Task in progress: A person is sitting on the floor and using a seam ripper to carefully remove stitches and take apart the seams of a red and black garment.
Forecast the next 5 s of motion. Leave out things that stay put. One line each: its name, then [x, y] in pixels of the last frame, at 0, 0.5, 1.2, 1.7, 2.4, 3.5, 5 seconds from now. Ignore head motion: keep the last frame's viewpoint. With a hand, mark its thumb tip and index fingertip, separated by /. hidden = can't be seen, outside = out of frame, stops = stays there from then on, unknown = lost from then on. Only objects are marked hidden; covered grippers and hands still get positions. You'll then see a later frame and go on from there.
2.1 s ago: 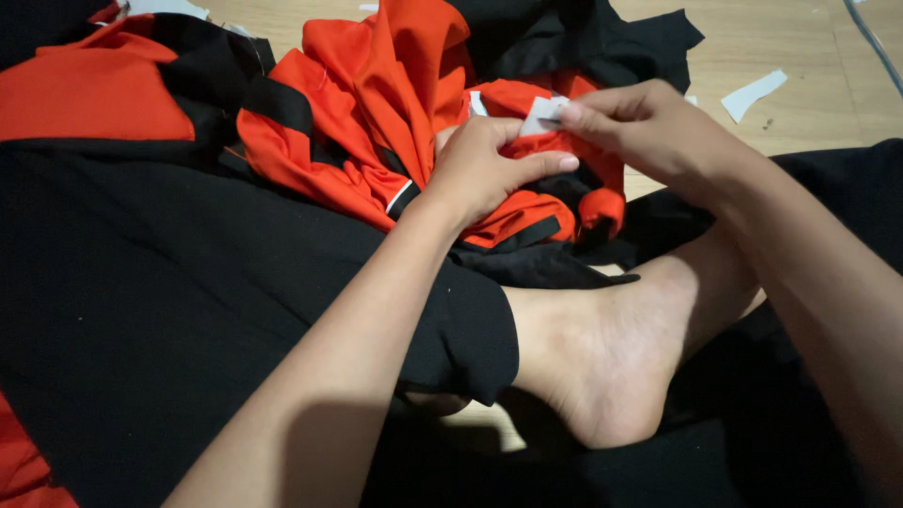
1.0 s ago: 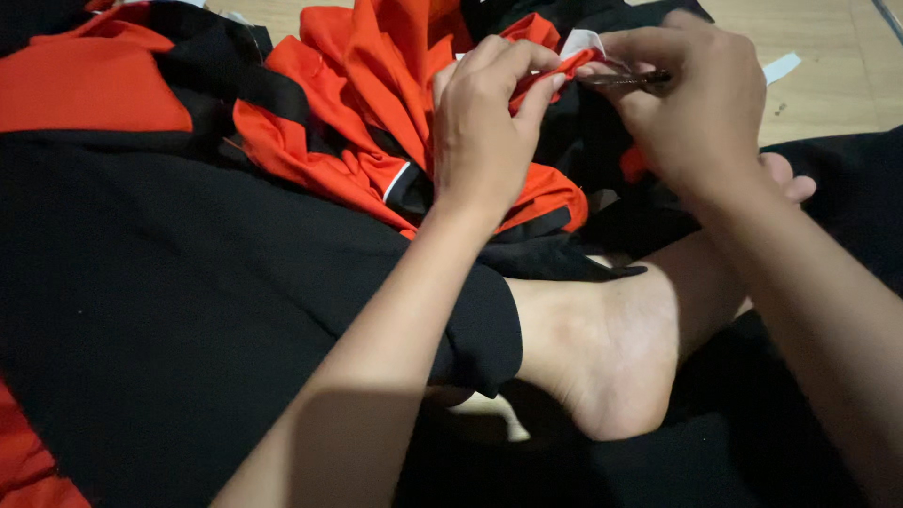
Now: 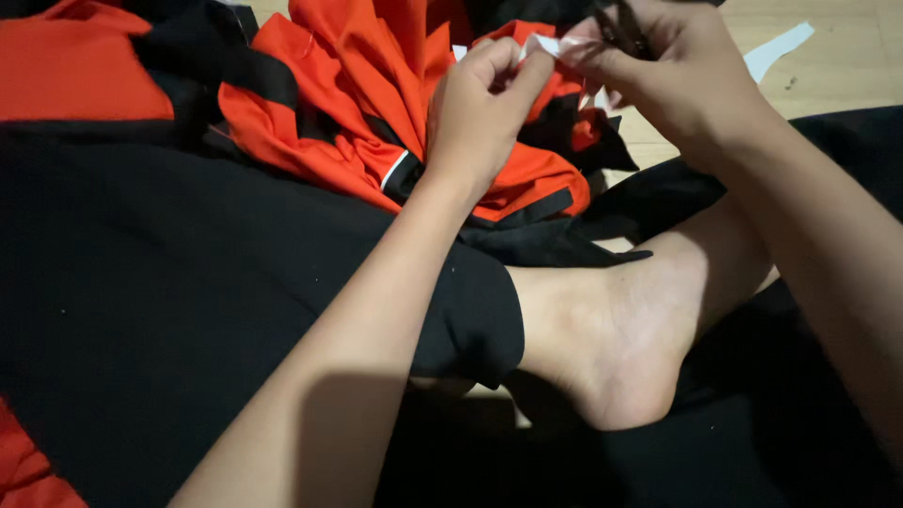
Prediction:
red and black garment with white backing: [419, 92] [420, 90] [425, 81] [422, 82] [425, 84] [418, 65] [439, 64]
black thread snips: [625, 31] [648, 25] [577, 39] [577, 53] [579, 61] outside outside
left hand: [546, 51]/[509, 100] [574, 54]/[570, 80] [536, 40]/[524, 91] [544, 52]/[547, 66] [560, 77]/[557, 95] outside [603, 41]/[555, 75]
right hand: [571, 38]/[574, 57] [582, 46]/[586, 58] [594, 37]/[577, 63] [583, 60]/[567, 48] [576, 64]/[559, 64] outside [618, 1]/[614, 18]

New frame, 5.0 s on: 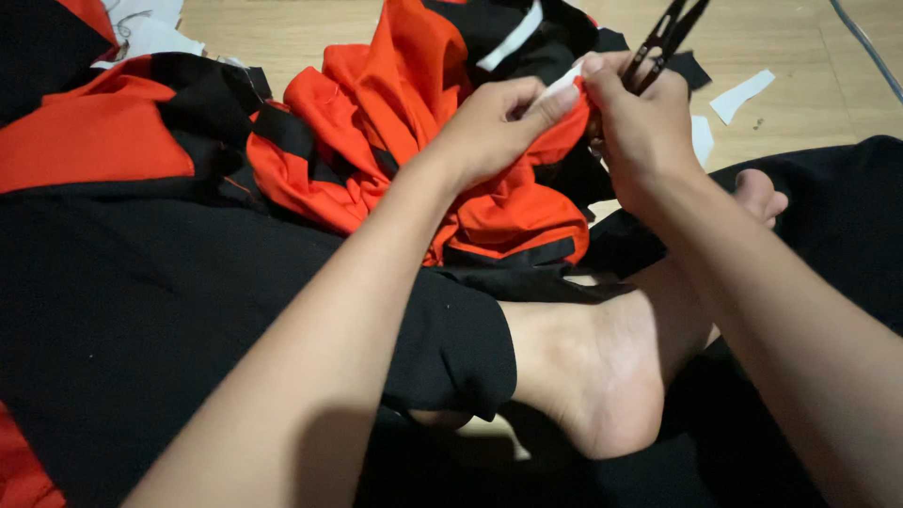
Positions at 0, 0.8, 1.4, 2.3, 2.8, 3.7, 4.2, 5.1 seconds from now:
black thread snips: [660, 47] [567, 116] [562, 118] [562, 121] [571, 134] [569, 135] [568, 142] [580, 103]
left hand: [576, 99]/[534, 128] [525, 105]/[536, 119] [538, 118]/[538, 142] [533, 112]/[543, 137] [533, 109]/[543, 136] [527, 118]/[533, 150] [535, 116]/[536, 151] [534, 123]/[535, 153]
right hand: [588, 63]/[585, 78] [570, 111]/[551, 105] [564, 123]/[559, 109] [562, 126]/[549, 114] [556, 116]/[549, 110] [559, 116]/[550, 113] [540, 106]/[536, 122] [593, 79]/[584, 91]

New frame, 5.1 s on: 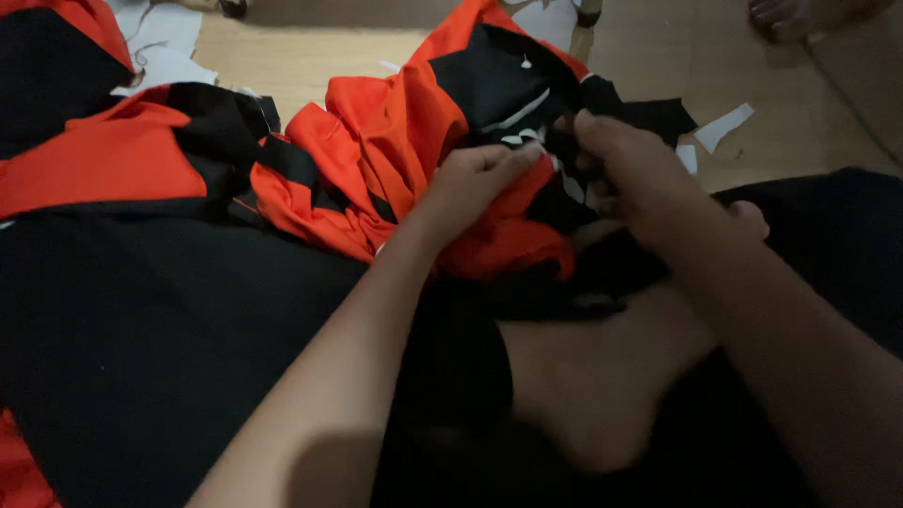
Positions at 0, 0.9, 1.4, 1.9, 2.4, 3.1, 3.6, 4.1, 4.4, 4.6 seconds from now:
black thread snips: [571, 134] [591, 151] [558, 148] [568, 149] [640, 79] [580, 133] [634, 121] [600, 115] [582, 118] [583, 124]
left hand: [528, 152]/[529, 180] [538, 159]/[537, 168] [543, 163]/[536, 165] [536, 157]/[527, 168] [525, 138]/[532, 150] [501, 127]/[493, 165] [457, 116]/[456, 108] [510, 137]/[503, 112] [497, 146]/[498, 151] [502, 144]/[514, 152]
right hand: [583, 113]/[575, 123] [549, 141]/[551, 145] [550, 143]/[546, 144] [540, 134]/[538, 144] [588, 89]/[599, 114] [545, 127]/[547, 154] [574, 99]/[566, 123] [531, 126]/[532, 130] [531, 142]/[530, 145] [528, 139]/[530, 147]

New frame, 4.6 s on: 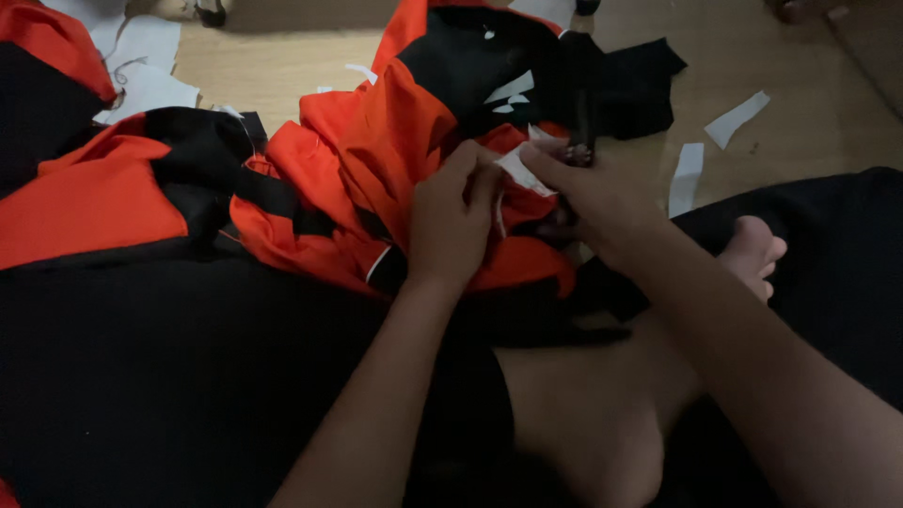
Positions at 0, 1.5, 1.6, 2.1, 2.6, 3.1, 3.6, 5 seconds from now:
red and black garment with white backing: [418, 159] [412, 159] [412, 159] [411, 161] [413, 162] [407, 155] [408, 159] [434, 145]
black thread snips: [581, 131] [580, 124] [585, 123] [552, 148] [556, 125] [577, 117] [568, 129] [549, 169]
left hand: [493, 161]/[507, 168] [506, 140]/[504, 167] [509, 146]/[507, 166] [501, 161]/[500, 171] [498, 156]/[496, 177] [464, 142]/[474, 171] [489, 155]/[500, 184] [514, 172]/[529, 158]
right hand: [522, 151]/[525, 157] [541, 124]/[543, 138] [540, 120]/[544, 137] [517, 153]/[522, 167] [534, 154]/[524, 160] [547, 152]/[531, 151] [537, 153]/[525, 156] [524, 170]/[527, 184]

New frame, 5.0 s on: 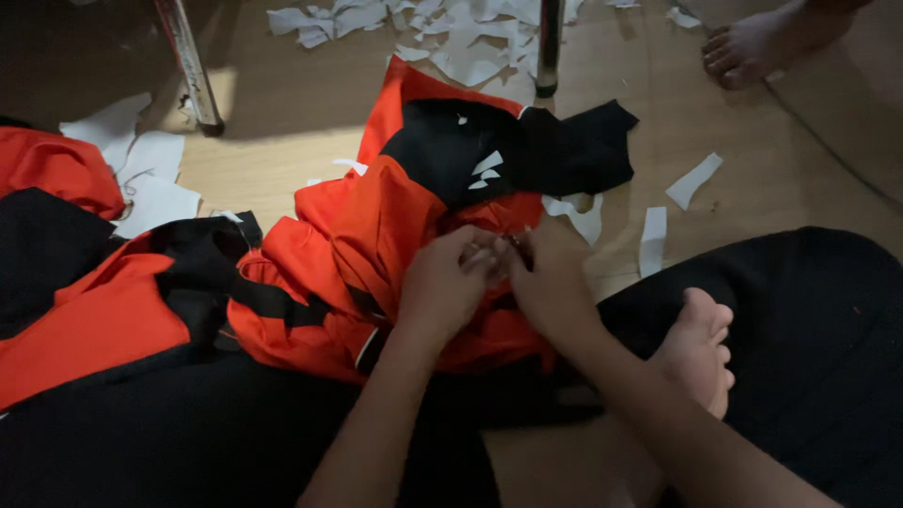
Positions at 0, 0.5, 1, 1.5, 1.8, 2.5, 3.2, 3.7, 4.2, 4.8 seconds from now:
red and black garment with white backing: [416, 237] [411, 239] [411, 244] [405, 244] [403, 239] [402, 234] [392, 262] [396, 270] [399, 245] [397, 253]
black thread snips: [525, 248] [534, 224] [530, 229] [539, 227] [541, 217] [525, 217] [531, 230] [520, 240] [525, 223] [529, 232]
left hand: [491, 258]/[505, 242] [491, 256]/[494, 238] [486, 251]/[489, 243] [501, 251]/[490, 252] [499, 252]/[492, 253] [487, 241]/[470, 240] [485, 236]/[484, 240] [475, 253]/[472, 260] [485, 255]/[489, 239] [483, 254]/[484, 256]
right hand: [501, 252]/[506, 263] [485, 248]/[492, 242] [488, 246]/[508, 250] [510, 235]/[517, 237] [512, 234]/[512, 237] [501, 228]/[502, 234] [496, 239]/[506, 232] [505, 239]/[513, 229] [498, 226]/[506, 247] [494, 238]/[507, 256]

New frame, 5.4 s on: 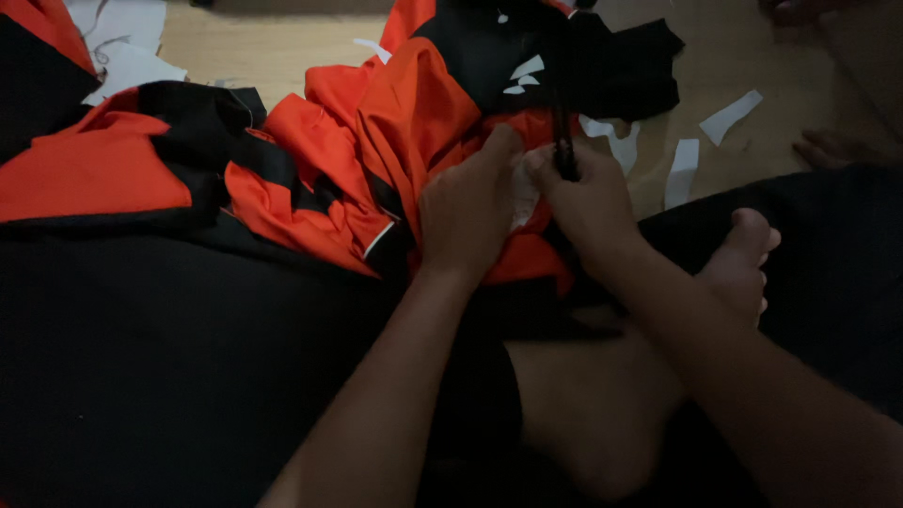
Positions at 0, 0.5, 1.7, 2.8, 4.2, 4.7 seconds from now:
black thread snips: [563, 138] [550, 131] [568, 142] [613, 139] [615, 129] [597, 129]
left hand: [510, 159]/[517, 164] [464, 152]/[471, 150] [516, 161]/[515, 156] [499, 148]/[505, 153] [520, 159]/[506, 147] [496, 153]/[500, 150]
right hand: [532, 151]/[530, 167] [531, 159]/[524, 171] [526, 157]/[533, 159] [546, 139]/[580, 128] [580, 143]/[581, 150] [541, 154]/[562, 142]

